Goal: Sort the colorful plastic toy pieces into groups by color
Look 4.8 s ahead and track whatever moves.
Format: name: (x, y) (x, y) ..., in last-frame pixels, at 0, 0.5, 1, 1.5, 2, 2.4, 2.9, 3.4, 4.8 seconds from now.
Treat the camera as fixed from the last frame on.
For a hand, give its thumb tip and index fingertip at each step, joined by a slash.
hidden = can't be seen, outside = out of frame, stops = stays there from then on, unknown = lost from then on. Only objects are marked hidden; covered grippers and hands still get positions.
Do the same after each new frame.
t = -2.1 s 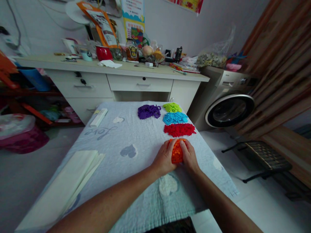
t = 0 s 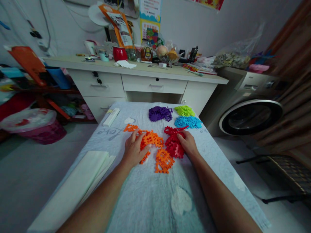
orange plastic toy pieces: (151, 141) (151, 141) (151, 141) (151, 141) (151, 141) (133, 131) (139, 136) stops
red plastic toy pieces: (175, 142) (153, 143) (157, 147) (157, 147) (157, 147) (150, 170) (151, 163) stops
blue plastic toy pieces: (188, 122) (188, 122) (186, 122) (180, 123) (164, 130) (156, 135) (168, 132) (155, 134) (155, 134)
left hand: (149, 144)/(146, 134) (143, 137)/(141, 130) (144, 137)/(142, 132) (145, 139)/(142, 132) (145, 139)/(142, 133) (138, 135)/(139, 134) (139, 135)/(138, 131) (144, 140)/(143, 136) (133, 131)/(132, 129)
right hand: (178, 134)/(177, 133) (155, 126)/(153, 124) (189, 114)/(193, 115) (181, 125)/(184, 123) (157, 142)/(157, 134) (137, 164)/(140, 151) (164, 148)/(167, 147) (185, 122)/(187, 120) (154, 108)/(160, 106)

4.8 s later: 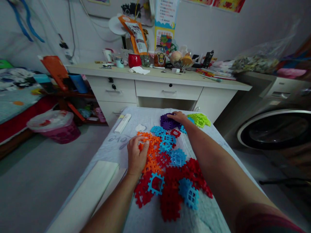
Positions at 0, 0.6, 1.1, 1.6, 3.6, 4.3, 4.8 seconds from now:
purple plastic toy pieces: (170, 122) (170, 125) (170, 135) (172, 138) (169, 158) stops
lime green plastic toy pieces: (200, 120) (200, 120) (200, 120) (200, 120) (195, 117) (191, 126) (186, 131)
left hand: (146, 142)/(145, 140) (152, 145)/(150, 142) (151, 144)/(150, 142) stops
right hand: (167, 116)/(172, 114) (173, 135)/(170, 129) (164, 123)/(166, 120) (160, 124)/(164, 119) (194, 121)/(201, 115) (193, 138)/(191, 131) (194, 116)/(203, 111)

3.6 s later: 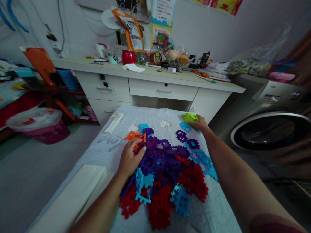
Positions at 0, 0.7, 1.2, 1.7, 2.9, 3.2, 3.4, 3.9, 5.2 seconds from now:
lime green plastic toy pieces: (190, 118) (185, 128) (180, 132) hidden (171, 138) (172, 138) (173, 140) hidden hidden
left hand: (144, 147)/(143, 142) (145, 147)/(143, 142) (145, 147)/(143, 142) (144, 146)/(143, 142) (144, 147)/(143, 142) (144, 147)/(143, 143) (144, 147)/(144, 143) (140, 144)/(142, 141) (141, 153)/(141, 149)
right hand: (189, 122)/(195, 116) (187, 140)/(184, 133) (188, 117)/(198, 112) unknown

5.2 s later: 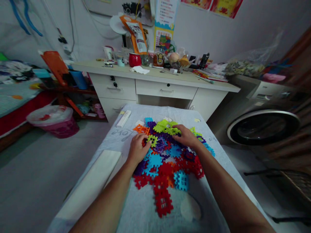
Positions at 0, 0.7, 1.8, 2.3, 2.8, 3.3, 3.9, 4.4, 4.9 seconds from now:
mixed-color heap of plastic toy pieces: (168, 156) (167, 157) (171, 152) (171, 152) (168, 149) (167, 152) (165, 152) (167, 156) (168, 155)
left hand: (149, 141)/(149, 138) (154, 149)/(149, 133) (151, 140)/(147, 132) (152, 141)/(147, 132) (153, 143)/(147, 132) (149, 139)/(145, 131) (148, 138)/(144, 131) (145, 136)/(144, 131) (149, 140)/(148, 134)
right hand: (174, 136)/(172, 127) (163, 131)/(161, 127) (160, 178)/(159, 152) (172, 148)/(169, 139) (186, 128)/(193, 126) (164, 139)/(163, 130) (152, 130)/(154, 121) (157, 161)/(155, 144) (177, 158)/(166, 146)

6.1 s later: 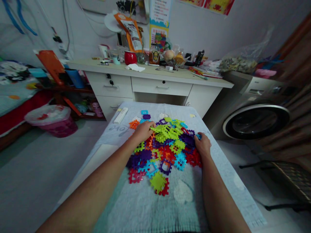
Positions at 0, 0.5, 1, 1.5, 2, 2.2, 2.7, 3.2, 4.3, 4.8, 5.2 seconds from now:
mixed-color heap of plastic toy pieces: (165, 146) (164, 146) (167, 142) (167, 142) (167, 142) (169, 140) (166, 137) (163, 134) (160, 137) (159, 137) (158, 139)
left hand: (151, 130)/(155, 129) (145, 173)/(149, 142) (155, 152)/(155, 136) (160, 155)/(155, 134) (162, 174)/(163, 150) (158, 156)/(159, 141) (155, 140)/(147, 128) (155, 142)/(150, 130) (144, 134)/(143, 127) (147, 135)/(145, 128) (148, 136)/(145, 126)
right hand: (196, 136)/(198, 133) (191, 135)/(193, 133) (188, 135)/(190, 133) (188, 135)/(190, 133) (188, 135)/(190, 133) (190, 136)/(194, 132) (183, 158)/(191, 138) (179, 139)/(184, 126) (170, 119)/(168, 118) (164, 119)/(169, 113) (163, 126)/(163, 118)

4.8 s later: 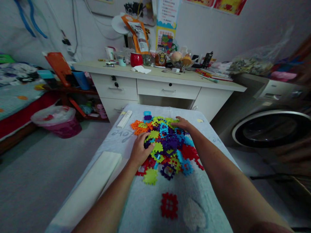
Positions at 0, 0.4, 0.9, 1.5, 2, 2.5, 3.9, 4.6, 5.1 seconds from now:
mixed-color heap of plastic toy pieces: (165, 144) (165, 147) (163, 151) (164, 151) (167, 150) (165, 150) (160, 148) (159, 144) (162, 143)
left hand: (152, 143)/(151, 135) (154, 144)/(150, 133) (146, 139)/(144, 133) (141, 147)/(146, 133) (137, 145)/(140, 145) (139, 144)/(142, 146) (136, 143)/(137, 142) (138, 143)/(138, 142) (136, 143)/(135, 142)
right hand: (170, 124)/(176, 118) (169, 132)/(170, 124) (151, 155)/(150, 134) (175, 154)/(175, 136) (199, 150)/(204, 144) (186, 154)/(191, 139) (169, 160)/(171, 144) (147, 177)/(149, 152) (148, 184)/(142, 169)

